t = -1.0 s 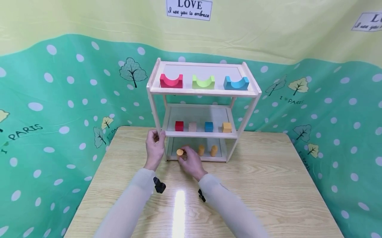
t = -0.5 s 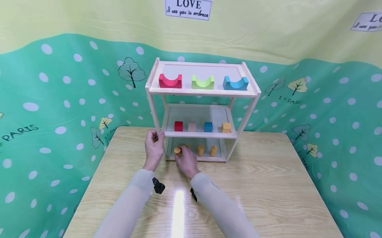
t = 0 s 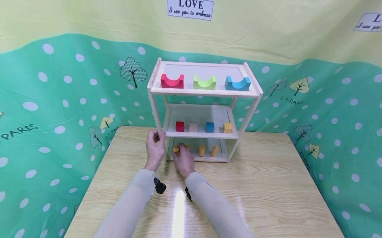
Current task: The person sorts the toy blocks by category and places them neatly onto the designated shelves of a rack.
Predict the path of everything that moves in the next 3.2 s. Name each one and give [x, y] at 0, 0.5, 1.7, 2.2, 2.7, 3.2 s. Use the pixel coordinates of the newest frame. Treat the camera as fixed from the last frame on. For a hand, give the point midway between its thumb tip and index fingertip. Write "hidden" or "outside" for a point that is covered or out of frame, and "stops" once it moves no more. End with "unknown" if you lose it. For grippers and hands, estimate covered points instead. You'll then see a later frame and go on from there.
right hand: [173, 150] [173, 149] [176, 151] [181, 154] [188, 157] [199, 159]

